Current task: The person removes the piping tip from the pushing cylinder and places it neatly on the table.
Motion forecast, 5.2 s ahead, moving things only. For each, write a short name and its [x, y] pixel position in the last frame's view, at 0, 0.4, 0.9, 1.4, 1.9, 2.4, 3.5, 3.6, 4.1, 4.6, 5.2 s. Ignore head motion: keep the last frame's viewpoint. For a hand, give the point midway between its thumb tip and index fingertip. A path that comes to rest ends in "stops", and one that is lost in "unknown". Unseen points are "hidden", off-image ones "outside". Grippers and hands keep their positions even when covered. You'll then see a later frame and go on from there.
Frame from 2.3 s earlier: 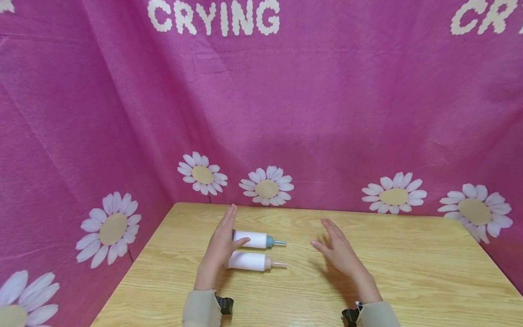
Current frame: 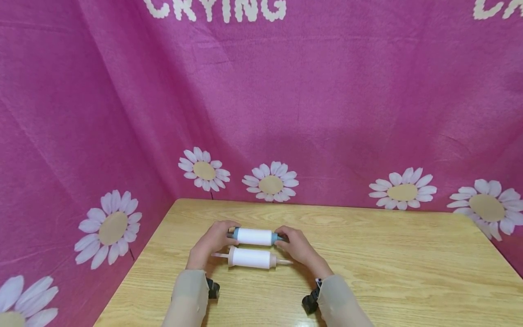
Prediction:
white piping cylinder with blue plunger: [253, 236] [255, 232] [266, 232] [284, 237] [308, 240] [315, 241] stops
long blue piping tip: [283, 239] [286, 233] [300, 234] [321, 238] [345, 242] [350, 243] [353, 241] [353, 241] [353, 243] stops
blue screw ring: [275, 238] [276, 233] [289, 233] [308, 237] [332, 241] [337, 242] stops
left hand: [245, 232] [246, 228] [255, 228] [271, 231] [291, 234] [296, 235] stops
right hand: [277, 235] [279, 230] [290, 229] [310, 233] [332, 236] [339, 234] [338, 236] [337, 235] [343, 234] [339, 238] [343, 233]

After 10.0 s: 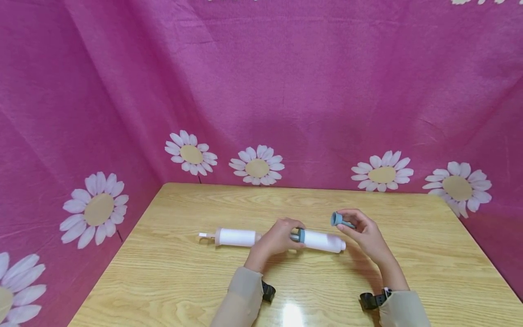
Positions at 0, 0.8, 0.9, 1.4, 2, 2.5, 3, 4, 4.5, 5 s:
long blue piping tip: [348, 223] [346, 225] [346, 225] [341, 228] [325, 233] [318, 232] [315, 232] [313, 236] [311, 233] [301, 233]
blue screw ring: [337, 219] [333, 222] [333, 222] [329, 224] [314, 231] [306, 230] [303, 229] [306, 234] stops
left hand: [307, 235] [308, 234] [308, 233] [307, 222] [313, 229] [308, 228] [305, 227] [305, 231] stops
right hand: [338, 217] [335, 219] [335, 219] [330, 221] [316, 228] [317, 229] [318, 232] [314, 231] [305, 227] [308, 229]

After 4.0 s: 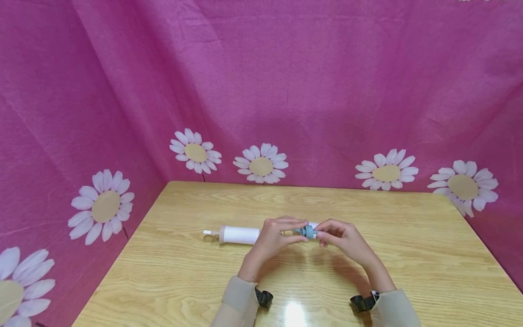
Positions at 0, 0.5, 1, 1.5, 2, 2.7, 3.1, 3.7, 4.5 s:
long blue piping tip: [317, 234] [315, 231] [305, 231] [301, 230] [305, 230] [320, 233] [331, 235] [339, 238] [349, 239]
blue screw ring: [310, 232] [308, 230] [310, 231] [313, 232] [327, 231] [353, 234] [366, 237] [388, 242] [399, 244]
left hand: [309, 229] [309, 228] [307, 229] [303, 227] [304, 228] [319, 231] [328, 233] [336, 234] [345, 237]
right hand: [318, 229] [309, 226] [312, 227] [313, 227] [328, 226] [353, 229] [366, 230] [386, 236] [397, 238]

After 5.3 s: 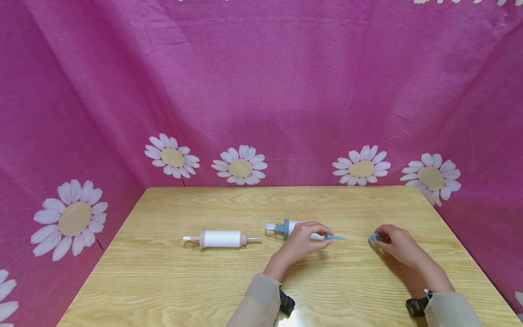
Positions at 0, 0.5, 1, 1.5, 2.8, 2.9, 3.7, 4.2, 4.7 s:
long blue piping tip: [334, 237] [344, 237] [355, 237] [355, 241] [356, 244] [355, 244] [357, 242] [352, 242] [352, 242]
left hand: [333, 235] [343, 234] [354, 235] [353, 238] [348, 241] [348, 241] [350, 235] [342, 222] [319, 213]
right hand: [371, 237] [371, 238] [370, 238] [370, 239] [370, 239] [370, 239] [370, 239] [372, 226] [354, 225]

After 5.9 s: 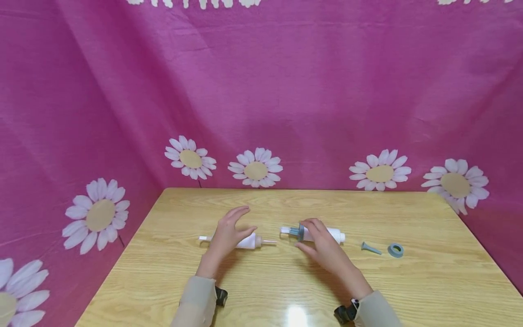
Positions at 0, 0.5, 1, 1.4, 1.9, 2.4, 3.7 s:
white piping cylinder with pink plunger and tip: [243, 241] [243, 241] [237, 239] [237, 243] [238, 245] [251, 248] [295, 256]
left hand: [257, 216] [238, 225] [231, 233] [230, 239] [231, 242] [241, 245] [281, 250]
right hand: [299, 230] [270, 234] [260, 238] [261, 242] [263, 242] [278, 245] [323, 250]

